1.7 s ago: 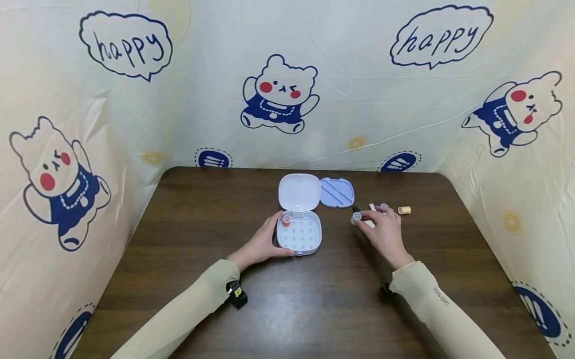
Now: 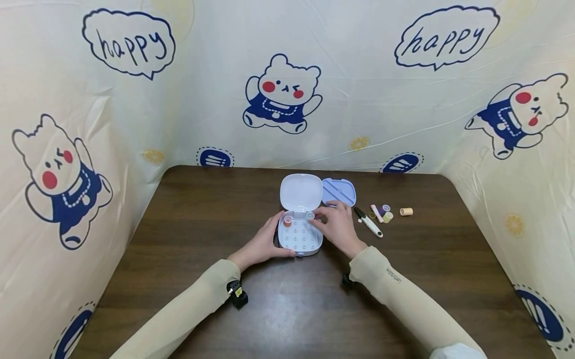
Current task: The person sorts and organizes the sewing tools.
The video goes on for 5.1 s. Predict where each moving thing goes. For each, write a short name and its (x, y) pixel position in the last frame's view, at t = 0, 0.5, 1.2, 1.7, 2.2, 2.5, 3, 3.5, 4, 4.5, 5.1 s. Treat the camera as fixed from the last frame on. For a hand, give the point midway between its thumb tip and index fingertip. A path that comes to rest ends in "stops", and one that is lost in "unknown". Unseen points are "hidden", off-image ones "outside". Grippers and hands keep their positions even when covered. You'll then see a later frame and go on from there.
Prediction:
green thread spool: (309, 216) (302, 219) (296, 220) stops
right hand: (302, 219) (295, 221) (289, 222) (289, 222) (298, 219) (307, 218) (328, 217) (353, 218) (378, 213) (400, 211) (400, 210)

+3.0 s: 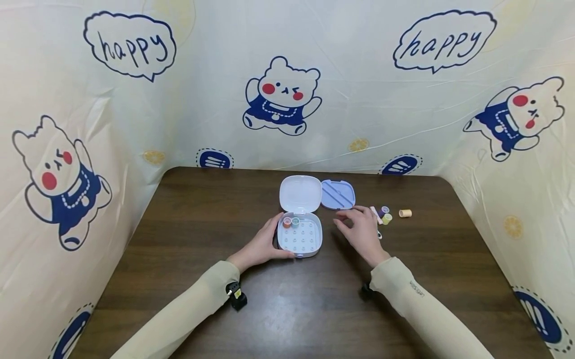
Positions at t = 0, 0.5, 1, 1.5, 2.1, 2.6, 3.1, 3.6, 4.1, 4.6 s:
right hand: (328, 219) (352, 220) (377, 215) (399, 212) (399, 211) (397, 213) (397, 214) (401, 216) (399, 213) (394, 209)

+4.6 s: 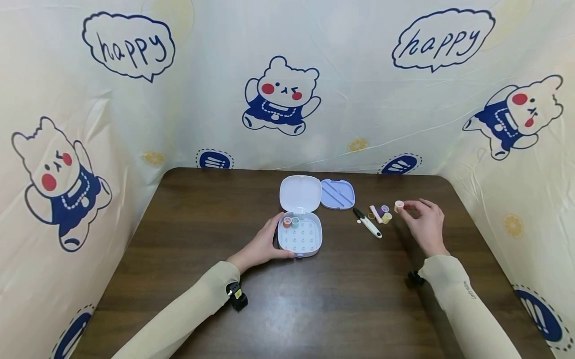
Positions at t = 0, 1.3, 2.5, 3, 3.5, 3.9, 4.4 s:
peach thread spool: (399, 206) (357, 209) (322, 214) (313, 218) (306, 222) stops
right hand: (394, 208) (351, 211) (316, 216) (305, 220) (299, 222) stops

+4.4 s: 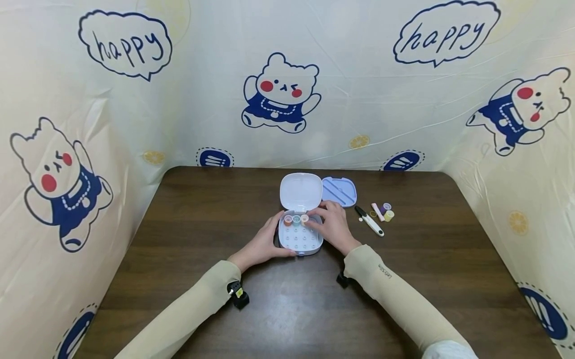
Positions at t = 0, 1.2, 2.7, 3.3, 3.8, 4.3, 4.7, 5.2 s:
right hand: (298, 221) (305, 219) (370, 215) (384, 216) stops

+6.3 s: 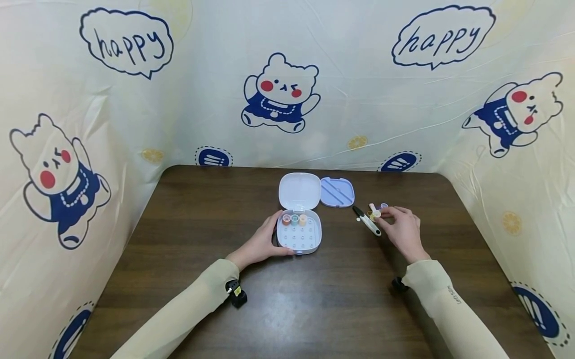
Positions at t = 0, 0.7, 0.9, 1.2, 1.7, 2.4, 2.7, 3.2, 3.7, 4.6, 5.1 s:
yellow thread spool: (376, 214) (358, 213) (353, 213) (346, 213) (334, 212) (320, 212) (315, 214) (312, 218) stops
right hand: (370, 217) (352, 214) (347, 214) (339, 214) (328, 214) (313, 213) (307, 215) (305, 218) stops

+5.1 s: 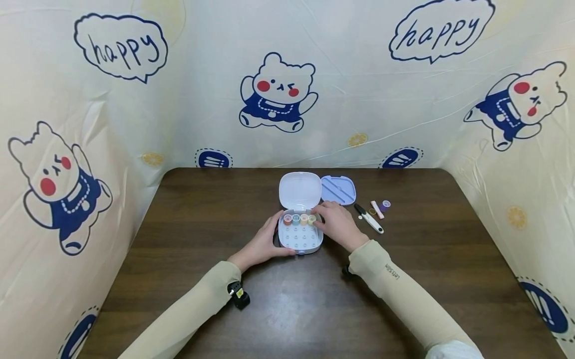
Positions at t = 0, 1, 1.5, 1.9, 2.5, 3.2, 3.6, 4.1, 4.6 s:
right hand: (304, 220) (323, 215) (347, 211) (369, 208) (382, 204) (378, 205) stops

